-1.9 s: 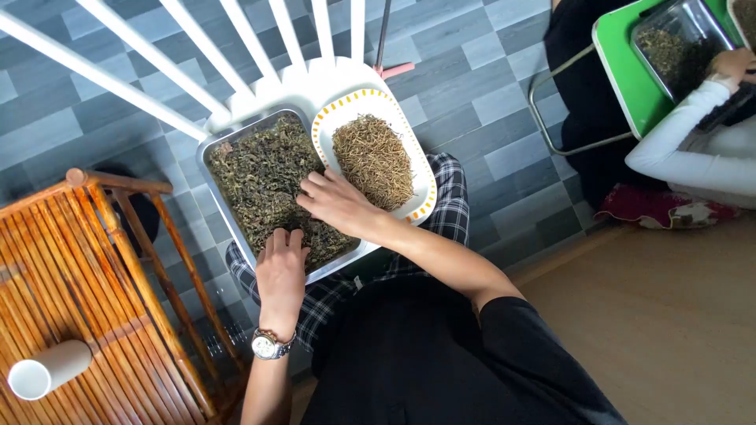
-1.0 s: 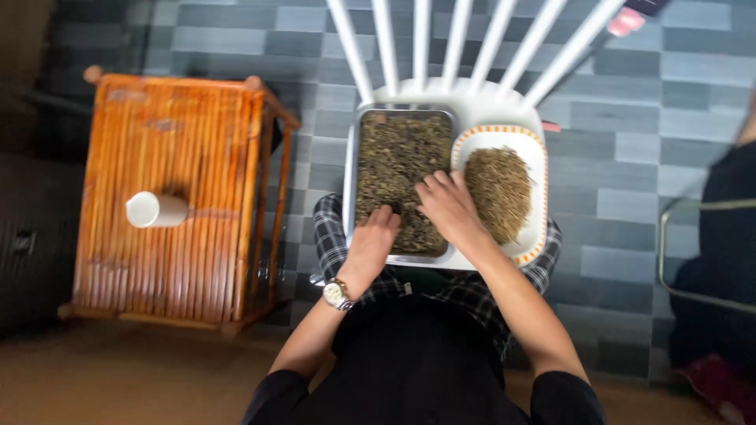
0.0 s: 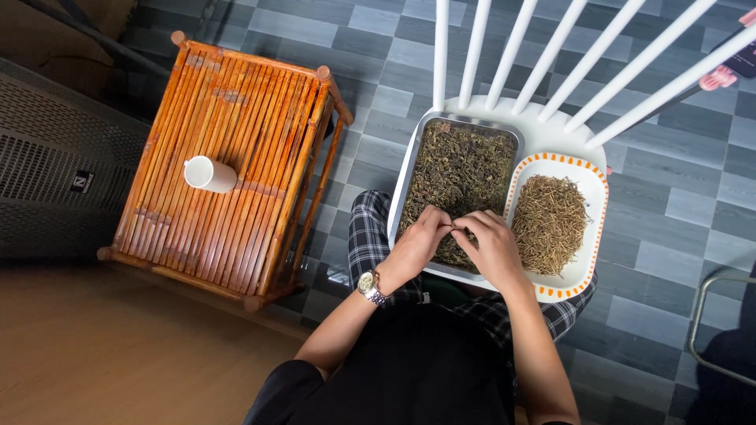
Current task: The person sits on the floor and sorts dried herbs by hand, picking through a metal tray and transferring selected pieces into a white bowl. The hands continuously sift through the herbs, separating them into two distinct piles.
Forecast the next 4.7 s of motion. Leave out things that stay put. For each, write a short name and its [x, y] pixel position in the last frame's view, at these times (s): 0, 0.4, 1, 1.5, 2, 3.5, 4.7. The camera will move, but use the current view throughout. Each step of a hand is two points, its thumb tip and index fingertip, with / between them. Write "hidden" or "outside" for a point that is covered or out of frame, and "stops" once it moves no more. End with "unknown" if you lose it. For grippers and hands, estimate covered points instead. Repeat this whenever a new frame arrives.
small dried herb sprig: [454, 227] [460, 227] [472, 213] [482, 213] [472, 220] [517, 229] hidden
left hand: [452, 228]/[446, 228] [456, 229]/[454, 233] [461, 215]/[461, 216] [477, 213]/[479, 216] [461, 224]/[460, 226] [451, 207]/[456, 198] [443, 230]/[437, 205]
right hand: [455, 231]/[453, 226] [461, 231]/[463, 229] [480, 211]/[481, 215] [483, 213]/[485, 215] [475, 219]/[480, 224] [516, 230]/[519, 225] [461, 214]/[462, 205]

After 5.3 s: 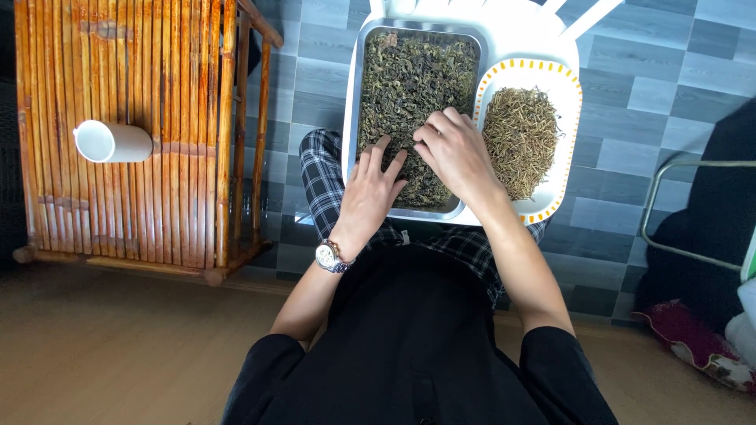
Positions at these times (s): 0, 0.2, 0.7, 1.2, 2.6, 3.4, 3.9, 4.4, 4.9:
left hand: [403, 181]/[402, 156] [403, 185]/[403, 158] [403, 188]/[402, 161] [407, 180]/[403, 157] [410, 162]/[409, 172] [410, 166]/[408, 174] [436, 164]/[434, 175] [434, 179]/[432, 183] [415, 173]/[414, 137]

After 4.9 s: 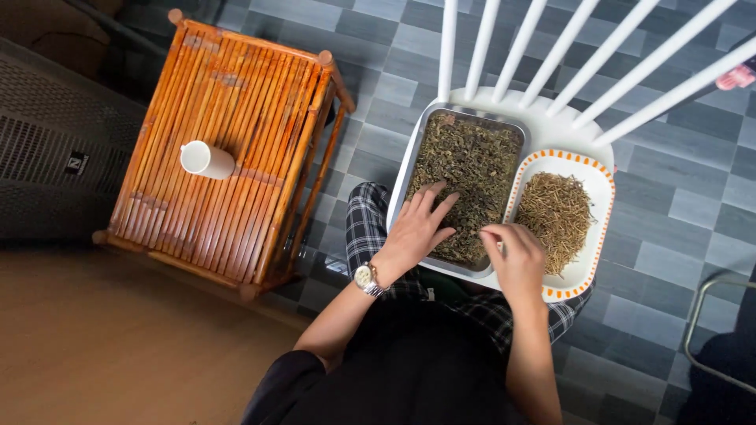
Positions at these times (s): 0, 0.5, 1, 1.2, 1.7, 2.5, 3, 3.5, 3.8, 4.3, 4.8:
left hand: [453, 229]/[457, 197] [437, 221]/[460, 197] [447, 207]/[456, 203] [454, 206]/[454, 205] [460, 209]/[455, 209] [464, 206]/[466, 181] [449, 199]/[463, 190] [443, 196]/[462, 192] [445, 197]/[462, 196] [464, 191]/[464, 154] [458, 185]/[464, 169]
right hand: [483, 232]/[485, 231] [554, 236]/[566, 237] [463, 231]/[473, 194] [462, 225]/[469, 197] [464, 217]/[470, 209] [469, 215]/[474, 211] [476, 203]/[482, 176] [473, 199]/[473, 185] [471, 198]/[472, 189] [468, 205]/[477, 163] [472, 194]/[475, 176]

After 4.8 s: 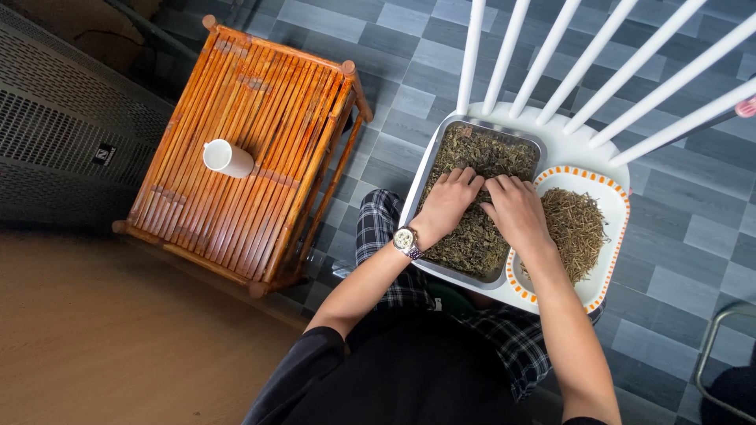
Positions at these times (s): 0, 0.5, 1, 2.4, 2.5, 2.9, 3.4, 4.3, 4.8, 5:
left hand: [471, 198]/[477, 182] [479, 196]/[484, 186] [469, 221]/[481, 217] [458, 242]/[455, 241] [455, 242]/[452, 233] [465, 249]/[452, 209] [464, 226]/[463, 184] [484, 157]/[490, 154] [463, 207]/[465, 185] [460, 208]/[462, 195]
right hand: [484, 207]/[488, 189] [491, 200]/[490, 192] [502, 189]/[500, 181] [456, 218]/[455, 183] [463, 209]/[459, 185] [471, 208]/[472, 171] [476, 223]/[476, 181] [492, 192]/[497, 175] [487, 204]/[494, 192] [491, 200]/[493, 194]

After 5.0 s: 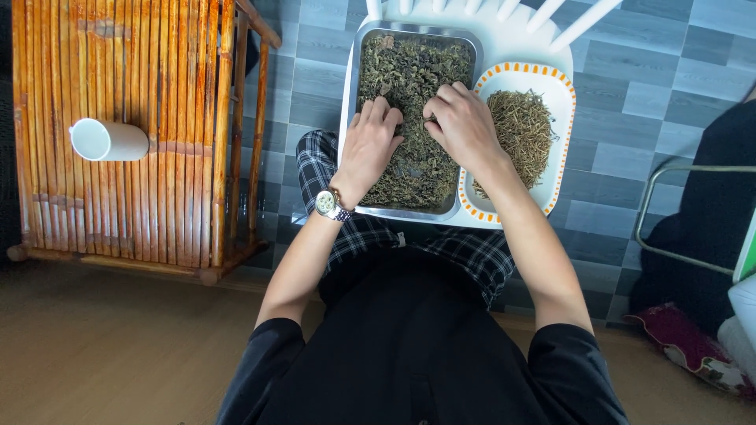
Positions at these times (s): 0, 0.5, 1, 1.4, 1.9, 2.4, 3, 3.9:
small dried herb sprig: hidden hidden hidden [425, 103] [435, 140] [505, 174] hidden hidden
left hand: [399, 139]/[397, 124] [413, 111]/[409, 96] [407, 116]/[404, 109] [422, 110]/[419, 102] [432, 146]/[431, 147] [429, 117]/[432, 100] [420, 95]/[419, 89] [427, 98]/[426, 101]
right hand: [430, 122]/[431, 115] [430, 107]/[437, 100] [425, 95]/[432, 94] [431, 103]/[436, 102] [440, 140]/[440, 141] [507, 172]/[505, 172] [511, 183]/[512, 177] [502, 182]/[504, 177]

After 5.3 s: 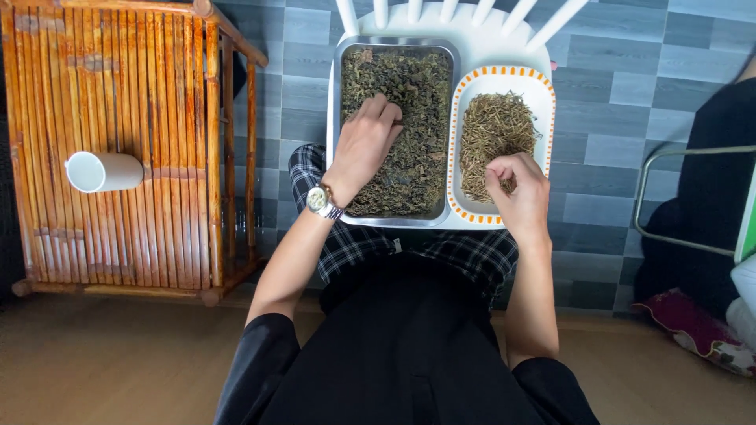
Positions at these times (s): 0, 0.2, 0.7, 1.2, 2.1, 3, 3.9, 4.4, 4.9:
small dried herb sprig: hidden hidden hidden [412, 167] [424, 191] [503, 179] hidden hidden hidden
left hand: [397, 127]/[394, 124] [402, 118]/[399, 114] [407, 122]/[404, 125] [408, 168]/[405, 170] [418, 194]/[417, 188] [394, 125]/[400, 122] [416, 163]/[416, 155] [422, 158]/[422, 142] [412, 141]/[423, 117]
right hand: [489, 170]/[490, 172] [500, 175]/[500, 177] [509, 176]/[509, 178] [498, 180]/[498, 181] [429, 192]/[433, 194] [504, 180]/[504, 178] [418, 153]/[421, 158] [471, 171]/[472, 178] [503, 176]/[504, 176]

